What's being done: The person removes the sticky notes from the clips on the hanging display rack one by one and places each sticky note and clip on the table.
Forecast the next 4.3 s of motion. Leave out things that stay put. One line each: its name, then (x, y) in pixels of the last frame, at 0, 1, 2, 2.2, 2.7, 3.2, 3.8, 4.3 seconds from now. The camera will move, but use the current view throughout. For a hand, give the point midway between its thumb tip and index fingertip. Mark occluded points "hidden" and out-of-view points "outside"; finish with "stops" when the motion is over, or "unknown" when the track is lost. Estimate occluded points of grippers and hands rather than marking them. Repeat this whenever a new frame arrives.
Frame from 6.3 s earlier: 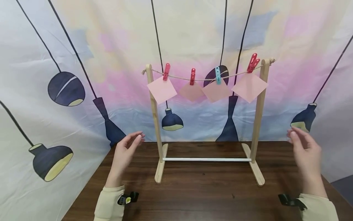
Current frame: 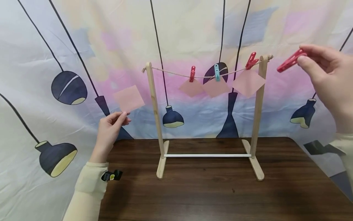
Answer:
pink sticky note: (130, 99) (138, 125) (147, 147) (148, 148) (148, 154) (149, 157) (148, 160) (147, 160)
red plastic clothespin: (291, 61) (284, 120) (279, 149) (278, 154) (277, 163) (276, 166) stops
left hand: (123, 114) (128, 138) (136, 156) (136, 158) (137, 162) (137, 165) (135, 168) (133, 169)
right hand: (298, 51) (281, 115) (274, 143) (274, 148) (272, 155) (269, 159) (268, 160) (266, 160)

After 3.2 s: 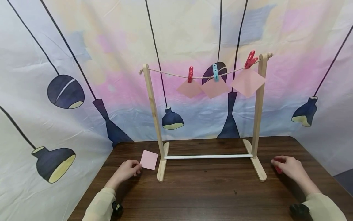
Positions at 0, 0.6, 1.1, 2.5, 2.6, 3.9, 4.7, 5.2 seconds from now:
pink sticky note: (149, 160) (147, 162) (147, 163) (145, 166) stops
left hand: (137, 168) (135, 171) (133, 172) (133, 167) (135, 167) (147, 160) (153, 146) (160, 136)
right hand: (271, 159) (270, 161) (268, 160) (272, 150) (270, 149) (254, 150) (245, 143) (233, 130)

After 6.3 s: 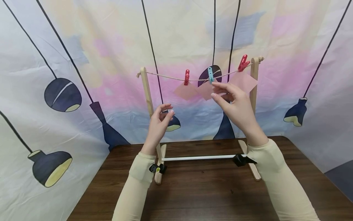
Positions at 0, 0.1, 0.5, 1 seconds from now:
right hand: (208, 89) (206, 85) (193, 74) unknown

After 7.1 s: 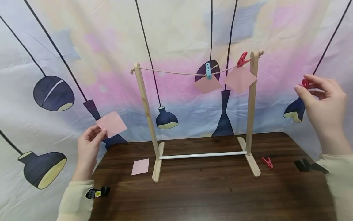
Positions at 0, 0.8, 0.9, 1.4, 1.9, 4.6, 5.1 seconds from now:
pink sticky note: (112, 125) (111, 141) (110, 142) (109, 146) (115, 150) (117, 170) (119, 172)
red plastic clothespin: (307, 84) (297, 121) (298, 124) (302, 140) (298, 147) hidden (288, 166)
left hand: (99, 128) (99, 144) (98, 145) (97, 149) (102, 152) (106, 167) (103, 166)
right hand: (297, 80) (290, 118) (290, 122) (294, 138) (293, 144) unknown

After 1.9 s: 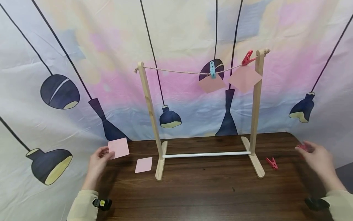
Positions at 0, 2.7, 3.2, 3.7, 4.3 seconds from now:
pink sticky note: (119, 148) (121, 168) stops
red plastic clothespin: (304, 148) hidden (293, 167) stops
left hand: (107, 150) (110, 165) (107, 164) (111, 160) (128, 150)

